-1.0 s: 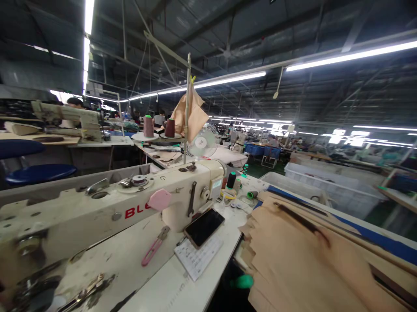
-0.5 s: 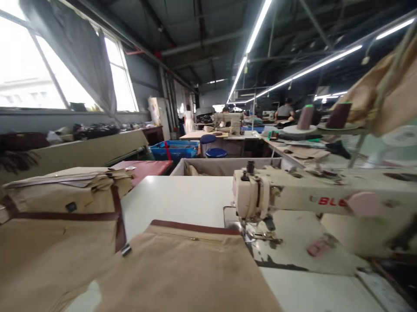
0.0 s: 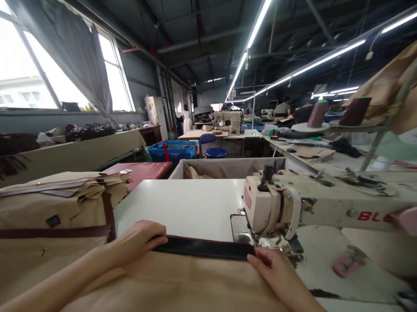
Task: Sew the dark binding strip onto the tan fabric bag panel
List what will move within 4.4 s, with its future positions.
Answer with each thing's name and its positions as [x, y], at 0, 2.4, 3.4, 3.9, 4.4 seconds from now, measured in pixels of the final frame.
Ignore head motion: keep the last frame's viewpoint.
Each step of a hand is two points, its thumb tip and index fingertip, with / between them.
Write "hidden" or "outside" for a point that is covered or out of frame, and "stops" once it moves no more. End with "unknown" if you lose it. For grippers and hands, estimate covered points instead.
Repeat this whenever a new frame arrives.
tan fabric bag panel with dark binding strip: [195, 282] [198, 286] [194, 266] [205, 278] [205, 286]
left hand: [169, 239]/[165, 243] [262, 265]/[259, 268] [251, 247]/[251, 243] [219, 290]/[223, 256] outside
right hand: [250, 258]/[262, 272] [302, 302]/[278, 292] [277, 273]/[264, 266] unknown

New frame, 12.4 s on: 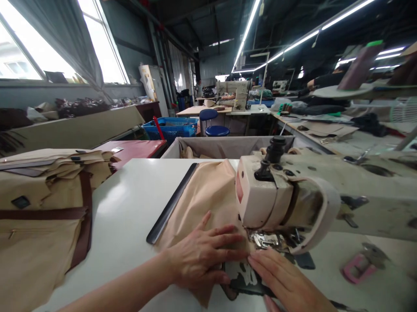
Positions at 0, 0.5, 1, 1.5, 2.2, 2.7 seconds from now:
tan fabric bag panel with dark binding strip: [201, 217] [202, 204] [186, 287] [186, 282] [186, 276] [171, 269]
left hand: [233, 284]/[250, 255] [214, 219]/[217, 199] outside/[217, 294] [283, 299]/[286, 297] [289, 293]/[278, 299] [249, 252]/[245, 259]
right hand: [277, 288]/[253, 264] [275, 300]/[254, 267] outside/[280, 285] outside/[289, 286] [296, 303]/[290, 283] unknown

